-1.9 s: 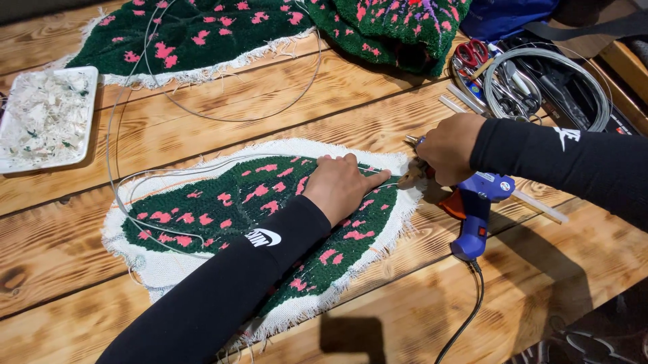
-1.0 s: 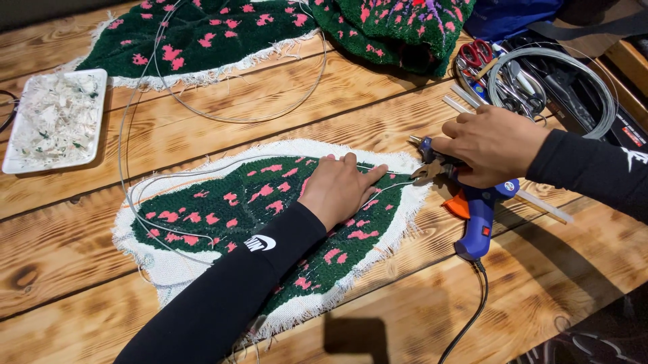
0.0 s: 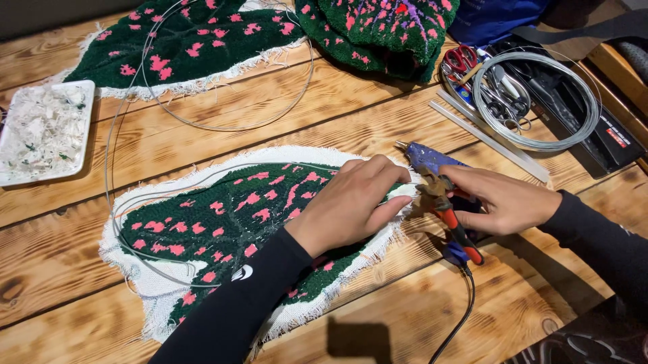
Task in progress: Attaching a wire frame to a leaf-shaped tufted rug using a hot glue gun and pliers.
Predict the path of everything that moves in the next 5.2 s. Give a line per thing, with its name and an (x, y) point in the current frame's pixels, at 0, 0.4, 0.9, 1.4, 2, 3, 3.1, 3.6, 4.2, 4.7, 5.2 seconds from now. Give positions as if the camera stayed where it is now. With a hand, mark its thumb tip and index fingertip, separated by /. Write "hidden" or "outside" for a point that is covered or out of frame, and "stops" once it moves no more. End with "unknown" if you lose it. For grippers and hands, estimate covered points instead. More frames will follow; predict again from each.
red and black pliers: (446, 210) (443, 220) (438, 232) (433, 241) (432, 241) (421, 199) (420, 197) (416, 201) (405, 203) (402, 204) (400, 221)
bent wire frame: (238, 167) (238, 167) (239, 172) (239, 182) (238, 189) (241, 178) (240, 179) (238, 170) (236, 162) (233, 160) (238, 153)
left hand: (406, 203)/(405, 183) (394, 213)/(392, 189) (400, 229)/(399, 203) (399, 232)/(393, 209) (395, 232)/(390, 216) (383, 191)/(376, 183) (384, 189)/(376, 181) (379, 198)/(371, 190) (383, 199)/(361, 189) (381, 197)/(360, 191) (352, 183)/(353, 176)
right hand: (451, 220)/(441, 187) (446, 232)/(441, 198) (459, 251)/(429, 199) (433, 272)/(421, 219) (433, 271)/(428, 231) (414, 222)/(410, 189) (414, 218)/(416, 188) (411, 224)/(410, 204) (398, 224)/(403, 207) (394, 226)/(403, 211) (405, 242)/(408, 210)

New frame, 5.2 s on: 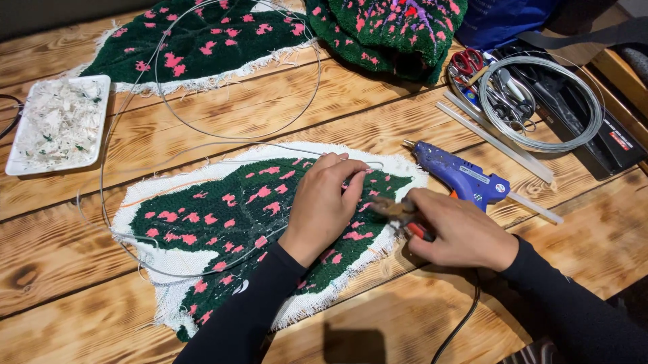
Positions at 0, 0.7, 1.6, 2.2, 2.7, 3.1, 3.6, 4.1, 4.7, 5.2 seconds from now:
red and black pliers: (405, 217) (392, 283) stops
bent wire frame: (253, 144) (252, 154) (232, 157) (261, 245) (273, 283) (243, 173) (241, 178) (245, 176) stops
left hand: (362, 175)/(362, 169) (374, 199)/(365, 197) (99, 190)/(99, 200) (87, 199)/(98, 205) (108, 240)/(108, 235) (117, 263)/(122, 270) (133, 237)/(117, 211) (134, 225)/(135, 216) (134, 227)/(136, 216) (134, 253)/(137, 219)
right hand: (411, 234)/(414, 204) (389, 206)/(391, 191) (372, 178)/(358, 185) (400, 143)/(390, 154) (425, 129)/(417, 140) (410, 159)/(402, 170) (402, 164)/(395, 175) (408, 167)/(400, 172) (416, 181)/(407, 165) (409, 196)/(404, 187)

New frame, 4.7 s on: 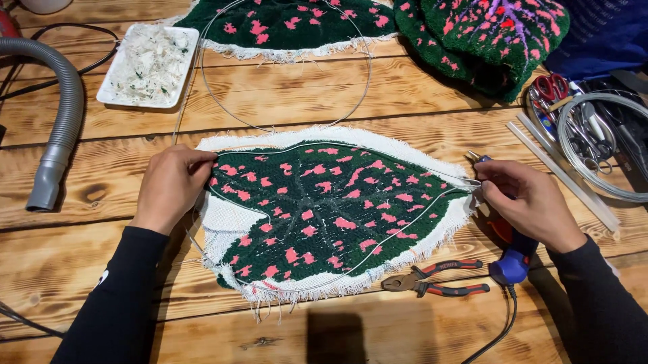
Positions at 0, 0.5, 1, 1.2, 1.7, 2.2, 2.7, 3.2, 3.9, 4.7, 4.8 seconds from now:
left hand: (211, 166)/(213, 157) (206, 189)/(213, 159) (229, 208)/(213, 159) (230, 207)/(210, 158) (232, 202)/(210, 157) (231, 205)/(211, 159) (232, 205)/(212, 161) (230, 202)/(208, 152) (240, 205)/(212, 162) (261, 208)/(222, 162) (262, 208)/(226, 160)
right hand: (486, 184)/(478, 167) (472, 199)/(468, 189) (473, 197)/(466, 189) (474, 198)/(464, 190) (471, 195)/(464, 188) (477, 193)/(468, 186) (473, 196)/(467, 193) stops

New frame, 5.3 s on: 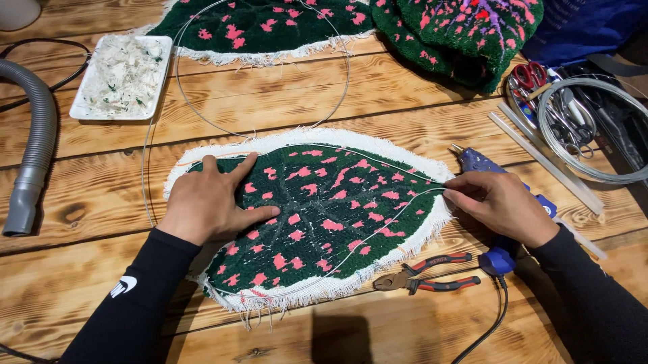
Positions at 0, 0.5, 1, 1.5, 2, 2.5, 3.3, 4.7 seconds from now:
left hand: (276, 217)/(253, 154) (269, 227)/(253, 156) (271, 227)/(256, 156) (273, 226)/(255, 155) (272, 227)/(256, 155) (271, 227)/(254, 155) (275, 227)/(245, 154) (193, 174)/(195, 162)
right hand: (449, 197)/(449, 188) (438, 177)/(438, 170) (450, 186)/(442, 174) (456, 194)/(450, 173) (451, 204)/(451, 182) (447, 211)/(439, 191) (441, 193)/(437, 178) (439, 194)/(436, 179)

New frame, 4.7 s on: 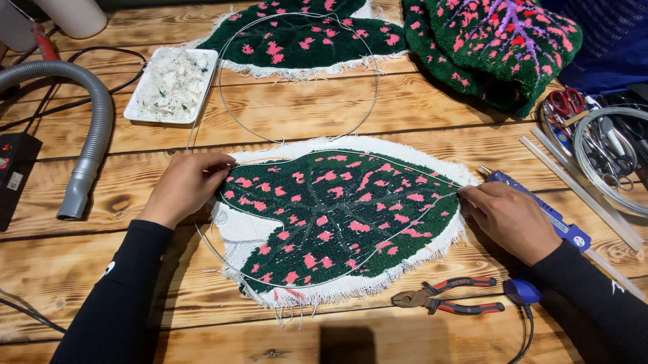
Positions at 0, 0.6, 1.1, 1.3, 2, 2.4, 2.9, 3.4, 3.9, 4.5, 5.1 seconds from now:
left hand: (228, 171)/(230, 160) (242, 211)/(237, 164) (251, 215)/(243, 163) (253, 211)/(242, 164) (256, 210)/(241, 163) (223, 174)/(234, 159) (227, 178)/(231, 163) (249, 206)/(242, 164) (259, 209)/(244, 164) (259, 210)/(247, 164) (260, 205)/(248, 160)

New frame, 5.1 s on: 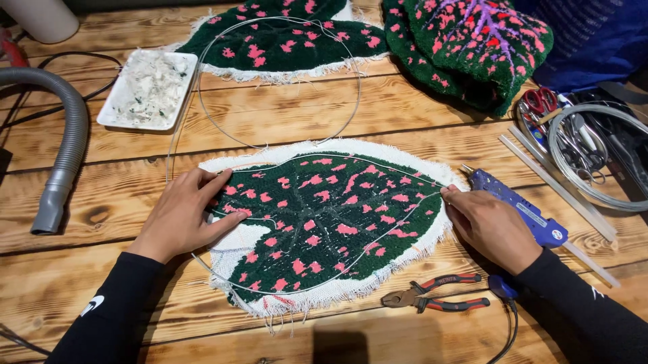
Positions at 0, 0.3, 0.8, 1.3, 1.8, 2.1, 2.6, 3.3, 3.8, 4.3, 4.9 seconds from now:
red and black pliers: (426, 296) (426, 296) (426, 296) (426, 296) (426, 296) (423, 290) (474, 190) (442, 175) (439, 164) (445, 169) (445, 178)
bent wire frame: (313, 153) (310, 155) (319, 152) (328, 151) (328, 148) (327, 148) (328, 150) (324, 150) stops
blue hot glue gun: (520, 206) (520, 206) (520, 206) (556, 220) (562, 204) stops
left hand: (242, 217)/(228, 171) (231, 187)/(218, 166) (279, 157)/(270, 142) (409, 220)/(402, 170) (400, 199)/(403, 163) (400, 198)/(393, 157) (400, 200)/(377, 154) stops
right hand: (448, 211)/(446, 196) (447, 212)/(445, 196) (449, 208)/(449, 194) (468, 205)/(464, 181) (452, 261)/(453, 245) (441, 298)/(431, 276) (491, 197)/(495, 189) (454, 193)/(465, 173) (458, 171)/(462, 155) (465, 182)/(463, 159) (456, 198)/(473, 180)

